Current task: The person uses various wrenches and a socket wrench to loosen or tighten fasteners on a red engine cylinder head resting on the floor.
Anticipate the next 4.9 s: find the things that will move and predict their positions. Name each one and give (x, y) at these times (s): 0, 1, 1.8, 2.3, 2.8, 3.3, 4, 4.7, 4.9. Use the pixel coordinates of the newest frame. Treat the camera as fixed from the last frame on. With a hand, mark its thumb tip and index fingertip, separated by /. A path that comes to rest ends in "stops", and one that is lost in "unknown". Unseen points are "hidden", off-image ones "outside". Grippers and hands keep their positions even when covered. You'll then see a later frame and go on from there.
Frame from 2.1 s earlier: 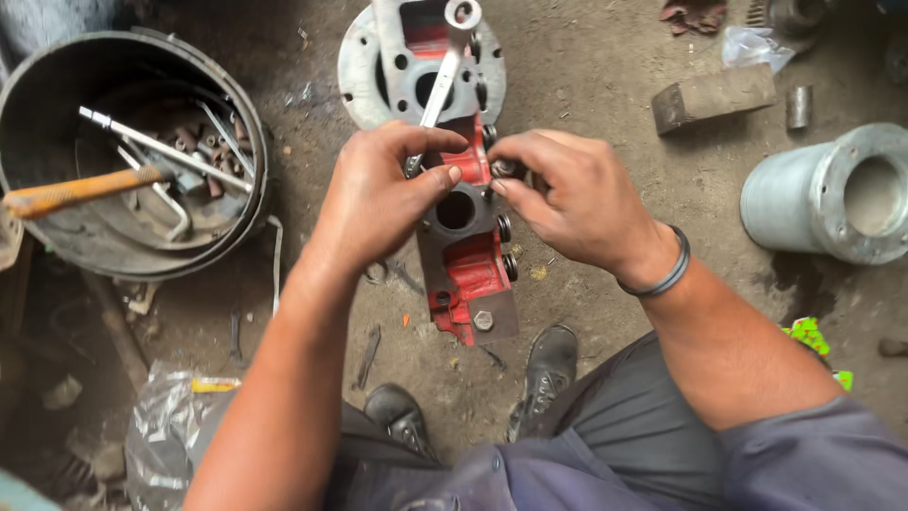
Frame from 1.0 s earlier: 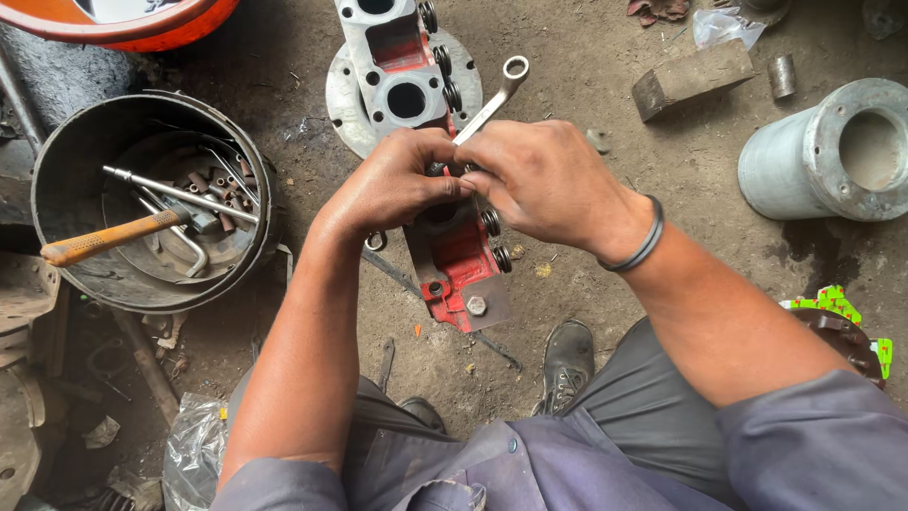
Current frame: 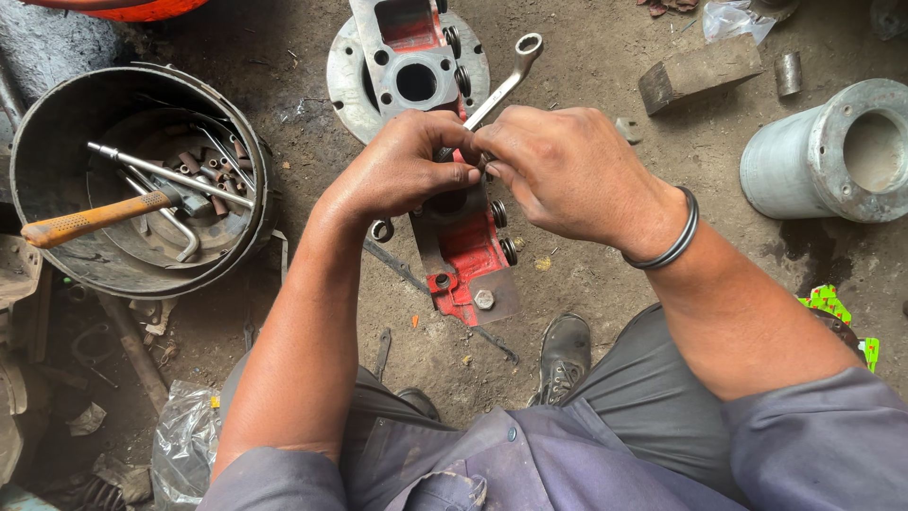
short open-ended spanner: hidden hidden hidden hidden hidden (574, 86) (540, 86) (509, 67) (532, 81)
left hand: (475, 180)/(486, 159) (480, 178)/(484, 157) (479, 179)/(477, 164) (491, 177)/(478, 166) (489, 176)/(473, 164) (482, 181)/(491, 135) (482, 173)/(481, 140) (476, 174)/(472, 149) (475, 175)/(473, 148)
right hand: (498, 175)/(480, 146) (483, 170)/(494, 139) (482, 175)/(483, 142) (482, 175)/(479, 145) (476, 165)/(487, 144) outside outside/(555, 18) outside outside/(557, 19)

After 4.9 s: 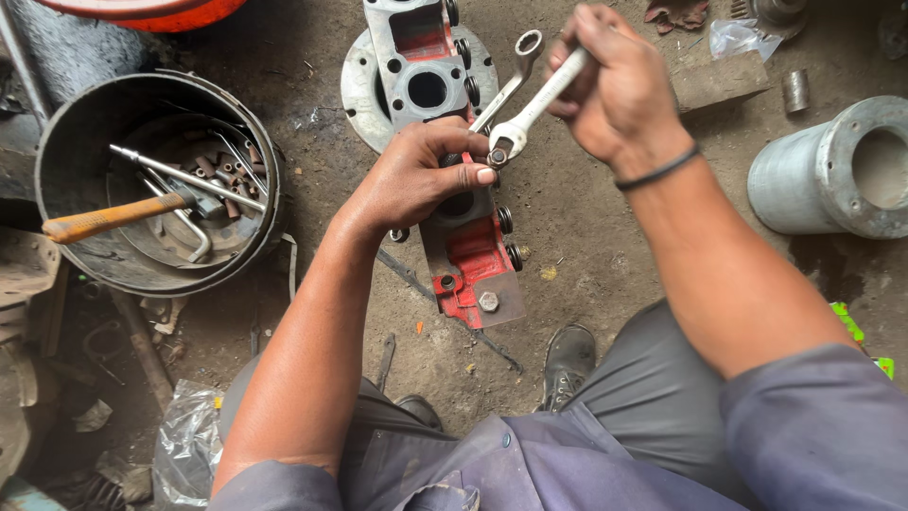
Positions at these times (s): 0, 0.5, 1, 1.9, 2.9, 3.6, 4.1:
long double-ended ring spanner: (472, 131) (473, 130) (472, 135) (463, 152) (463, 150) (472, 145) (473, 154)
short open-ended spanner: (550, 91) (569, 125) (543, 234) (571, 159) (543, 75) (450, 195) (581, 155)
left hand: (494, 180)/(492, 154) (491, 182)/(497, 154) (489, 174)/(495, 156) (482, 187)/(490, 167) (483, 184)/(486, 168) (475, 176)/(485, 164) (485, 184)/(492, 169)
right hand: (588, 11)/(577, 33) (598, 86)/(604, 107) (564, 325)/(536, 279) (612, 124)/(605, 119) (551, 6)/(567, 0) (370, 246)/(367, 221) (617, 120)/(619, 127)

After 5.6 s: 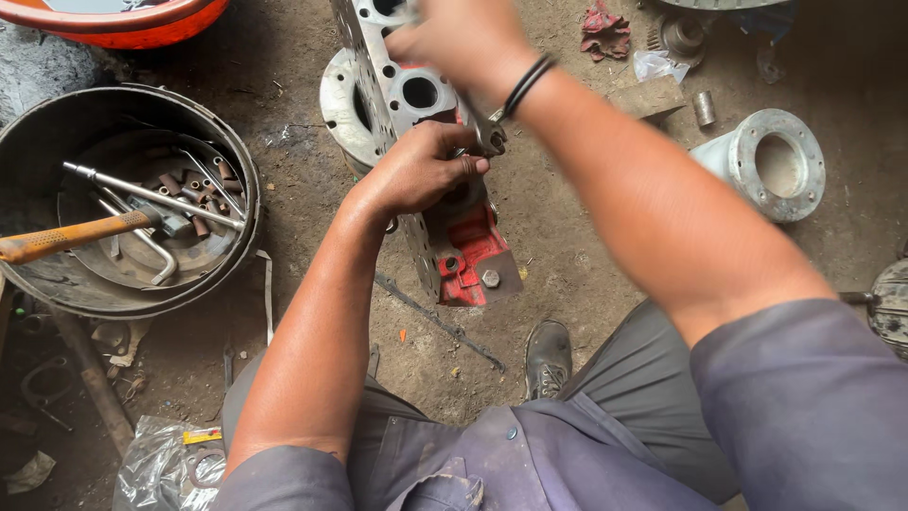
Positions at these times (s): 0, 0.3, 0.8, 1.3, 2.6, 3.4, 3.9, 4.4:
short open-ended spanner: (457, 92) (552, 119) (455, 205) hidden (530, 88) (562, 167) (551, 194) (486, 216)
left hand: (484, 167)/(483, 151) (489, 174)/(490, 154) (483, 161)/(499, 147) (487, 162)/(500, 142) (488, 161)/(491, 143) (489, 163)/(498, 146) (487, 162)/(497, 147) (468, 158)/(483, 145)
right hand: (400, 50)/(428, 46) (565, 77)/(584, 93) (425, 264)/(422, 228) unknown

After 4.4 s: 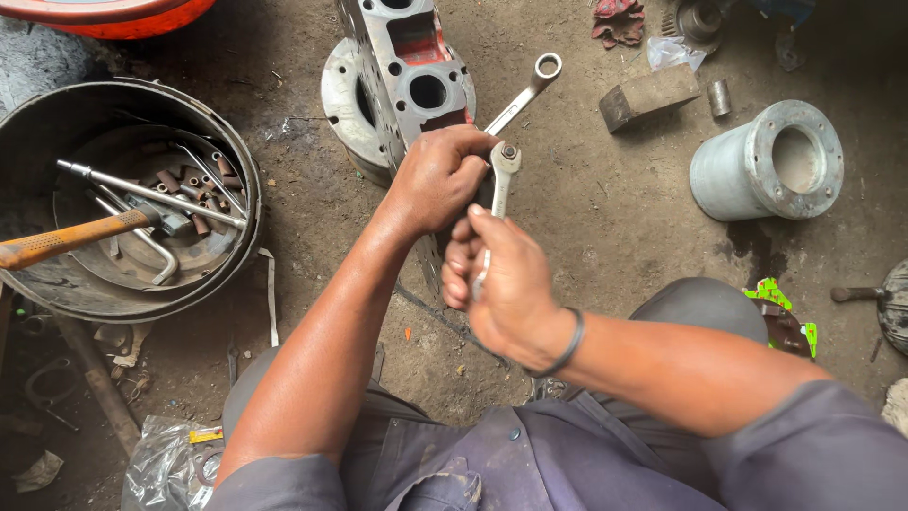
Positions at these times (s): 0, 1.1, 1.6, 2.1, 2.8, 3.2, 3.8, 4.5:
long double-ended ring spanner: (485, 136) (453, 132) (455, 142) (458, 148) (441, 153) (443, 155) stops
short open-ended spanner: (495, 220) (556, 195) (499, 224) (548, 219) (555, 198) (514, 220) (563, 210) (563, 178)
left hand: (477, 158)/(492, 144) (460, 160)/(478, 137) (461, 172)/(485, 148) (463, 175)/(488, 152) (452, 185)/(472, 148) stops
right hand: (479, 211)/(466, 233) (541, 194)/(537, 215) (487, 203)/(479, 220) (530, 216)/(524, 237) (539, 191)/(545, 215) (506, 203)/(497, 227) (547, 206)/(544, 226) (552, 180)/(557, 200)

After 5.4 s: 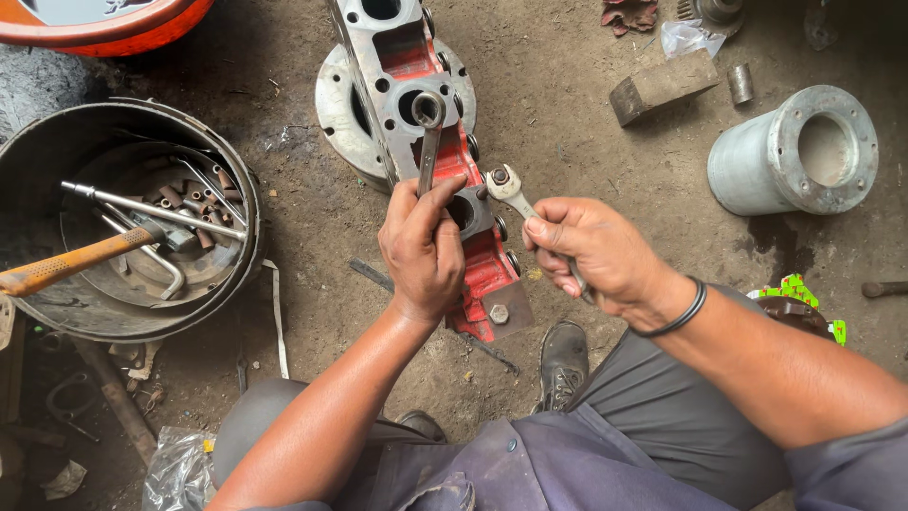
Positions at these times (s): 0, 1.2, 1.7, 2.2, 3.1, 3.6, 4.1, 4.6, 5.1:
long double-ended ring spanner: (424, 192) (424, 230) (468, 258) (514, 231) (571, 158) (553, 153) (559, 176) (540, 172) (528, 160)
short open-ended spanner: (542, 233) (491, 263) (494, 261) (497, 259) (507, 248) (529, 248) (532, 247) (534, 228) (526, 226)
left hand: (441, 216)/(457, 178) (437, 246)/(424, 175) (479, 275)/(486, 216) (498, 241)/(495, 258) (496, 203)/(504, 214) (516, 216)/(515, 218) (523, 221)/(523, 213) (517, 204)/(531, 194) (500, 198)/(515, 195)
right hand: (531, 221)/(533, 248) (519, 284)/(510, 203) (484, 328)/(479, 340) (515, 296)/(496, 318) (559, 223)/(527, 234) (553, 215)/(538, 230) (547, 231)/(535, 241) (546, 232)/(547, 234) (546, 221)/(545, 220)

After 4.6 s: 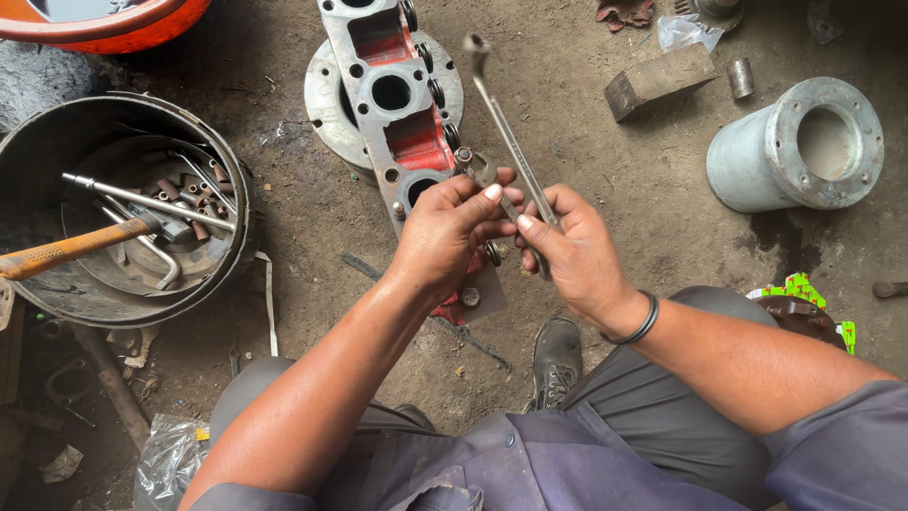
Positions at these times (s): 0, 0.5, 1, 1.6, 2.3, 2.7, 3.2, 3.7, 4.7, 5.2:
long double-ended ring spanner: (516, 156) (504, 143) (529, 128) (531, 139) (482, 290) (444, 290) (463, 289) (463, 293) (468, 299) (468, 299)
short open-ended spanner: (512, 213) (505, 211) (491, 230) (491, 226) (498, 231) (496, 234) (488, 235) (488, 238) (496, 262) (493, 263)
left hand: (494, 188)/(510, 179) (478, 183)/(494, 180) (474, 180)/(494, 181) (470, 171)/(493, 170) (447, 172)/(493, 172) (447, 172)/(497, 171) (448, 169)/(500, 179) (465, 183)/(500, 201) (481, 178)/(490, 213) (484, 176)/(484, 214)
right hand: (523, 217)/(525, 219) (522, 206)/(522, 204) (539, 195)/(541, 198) (567, 203)/(544, 215) (489, 318)/(470, 322) (445, 310)/(424, 311) (470, 309)/(443, 323) (483, 277)/(450, 333) (479, 269)/(457, 342) (468, 269)/(462, 345)

